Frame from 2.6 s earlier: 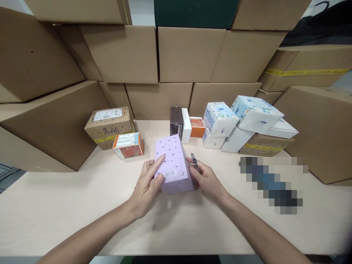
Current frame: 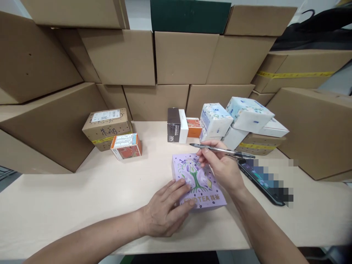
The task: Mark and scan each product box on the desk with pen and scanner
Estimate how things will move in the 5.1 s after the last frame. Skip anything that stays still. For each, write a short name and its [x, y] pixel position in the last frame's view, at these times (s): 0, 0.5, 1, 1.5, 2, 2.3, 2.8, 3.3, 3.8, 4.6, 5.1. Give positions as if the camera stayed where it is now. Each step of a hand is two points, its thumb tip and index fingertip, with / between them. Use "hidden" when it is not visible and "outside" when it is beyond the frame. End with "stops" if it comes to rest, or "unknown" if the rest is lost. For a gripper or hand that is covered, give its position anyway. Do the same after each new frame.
purple tea box: [198, 182] [198, 183] [198, 183] [199, 181] [192, 174] [192, 175] [190, 172] [190, 173] [185, 176] [176, 179] [176, 179]
pen: [221, 150] [207, 149] [206, 149] [232, 145] [208, 161] [209, 161] [209, 165] stops
black handheld scanner: [263, 180] [263, 180] [263, 180] [263, 180] [263, 180] [263, 180] [263, 180] [256, 175] [202, 171] [184, 175] [186, 174]
left hand: [181, 213]/[193, 203] [185, 214]/[193, 201] [185, 213]/[193, 202] [185, 213]/[193, 201] [178, 202]/[186, 193] [178, 202]/[186, 193] [177, 199]/[185, 189] [177, 199]/[186, 188] [179, 199]/[179, 172] [180, 199]/[174, 167] [180, 198]/[174, 167]
right hand: [202, 148]/[202, 146] [191, 152]/[192, 158] [191, 152]/[193, 160] [213, 141]/[210, 146] [207, 169]/[213, 172] [206, 169]/[215, 171] [241, 164]/[249, 155] [254, 182]/[271, 169] [203, 181]/[216, 155] [189, 185]/[203, 159] [189, 186]/[204, 159]

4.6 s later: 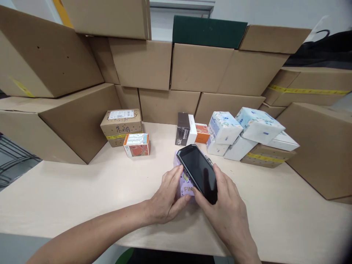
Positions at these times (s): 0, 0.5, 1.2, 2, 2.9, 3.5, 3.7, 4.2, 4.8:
purple tea box: [186, 179] [186, 179] [191, 177] [197, 175] [197, 175] [149, 181] [134, 170] [129, 161] [129, 161]
black handheld scanner: [198, 173] [199, 173] [200, 173] [252, 183] [265, 193] stops
dark brown snack box: [183, 128] [183, 128] [183, 128] [183, 128] [183, 128] [183, 128] [183, 128] [181, 126] [184, 157]
right hand: [197, 186]/[213, 163] [198, 187]/[214, 163] [197, 186]/[216, 163] [247, 190]/[270, 180] unknown

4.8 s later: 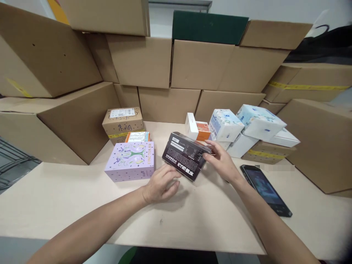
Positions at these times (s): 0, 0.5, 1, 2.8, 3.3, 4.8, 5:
pen: [227, 171] [227, 171] [227, 171] [227, 171] [227, 171] [222, 151] [220, 151]
dark brown snack box: [186, 155] [195, 165] [193, 167] [193, 164] [195, 166] stops
left hand: [177, 183]/[181, 178] [179, 182]/[178, 161] [179, 181]/[179, 164] unknown
right hand: [203, 153]/[204, 141] [211, 152]/[207, 154] [211, 152]/[206, 147] [215, 159]/[205, 151] [212, 151]/[213, 164] [206, 151]/[203, 154] [205, 153]/[202, 157]

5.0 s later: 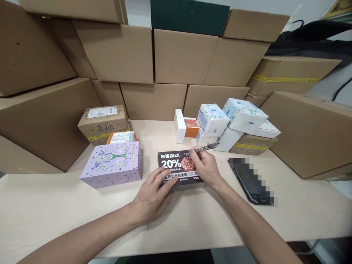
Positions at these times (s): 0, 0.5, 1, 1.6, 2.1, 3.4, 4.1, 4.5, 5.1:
pen: [205, 148] [204, 148] [213, 145] [198, 162] stops
black handheld scanner: [251, 180] [251, 180] [251, 180] [251, 180] [246, 178] [191, 171] [185, 169] stops
dark brown snack box: [180, 167] [180, 168] [182, 168] [181, 166] [181, 167] [170, 165] stops
left hand: [169, 192]/[177, 179] [169, 192]/[177, 179] [168, 187]/[177, 178] [167, 184]/[176, 175] [167, 183]/[176, 174] [176, 182]/[173, 160] stops
right hand: [191, 150]/[189, 154] [190, 150]/[189, 155] [205, 148]/[206, 153] [219, 157]/[229, 154] [238, 179]/[254, 168] [186, 174]/[199, 152] stops

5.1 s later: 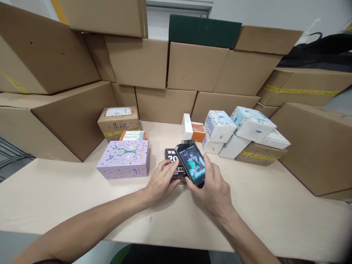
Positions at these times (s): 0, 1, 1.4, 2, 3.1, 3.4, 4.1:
black handheld scanner: [191, 163] [244, 184] [251, 186] stops
dark brown snack box: [175, 163] [183, 163] [181, 165] [162, 134] [157, 130] stops
flat white box: [186, 127] [186, 127] [186, 127] [186, 127] [194, 157] [188, 170] [187, 171]
left hand: [178, 180]/[179, 160] [170, 176]/[182, 171] [169, 173]/[178, 166] [184, 215]/[189, 209] [175, 184]/[182, 176] [177, 186]/[179, 173] [175, 186]/[181, 176]
right hand: [190, 175]/[205, 155] [238, 188]/[253, 178] [201, 180]/[192, 164] [160, 134]/[169, 128] [211, 152]/[209, 150] [202, 160]/[199, 158] [207, 162]/[208, 166]

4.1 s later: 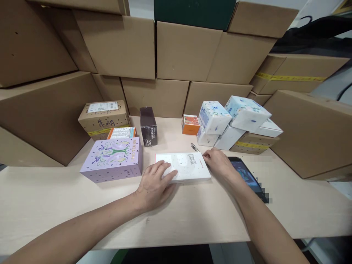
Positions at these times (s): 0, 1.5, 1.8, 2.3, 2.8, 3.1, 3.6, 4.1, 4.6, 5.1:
pen: [197, 150] [217, 143] [206, 149] [224, 141] [212, 150] [209, 149] [209, 149] [214, 147] [202, 152] [206, 151]
left hand: [171, 184]/[176, 172] [158, 161]/[158, 151] [168, 175]/[168, 162] [173, 184]/[179, 176] [171, 183]/[179, 177] [172, 182]/[179, 176] [172, 183]/[180, 176] [171, 182]/[179, 176] [168, 182]/[175, 174] [166, 178]/[174, 171]
right hand: [203, 156]/[203, 159] [210, 151]/[210, 153] [199, 151]/[206, 157] [219, 137]/[209, 140] [197, 149]/[199, 152] [196, 151]/[197, 156] [195, 151]/[197, 156] [201, 146]/[202, 153] [204, 157]/[209, 160] [238, 143]/[242, 143]

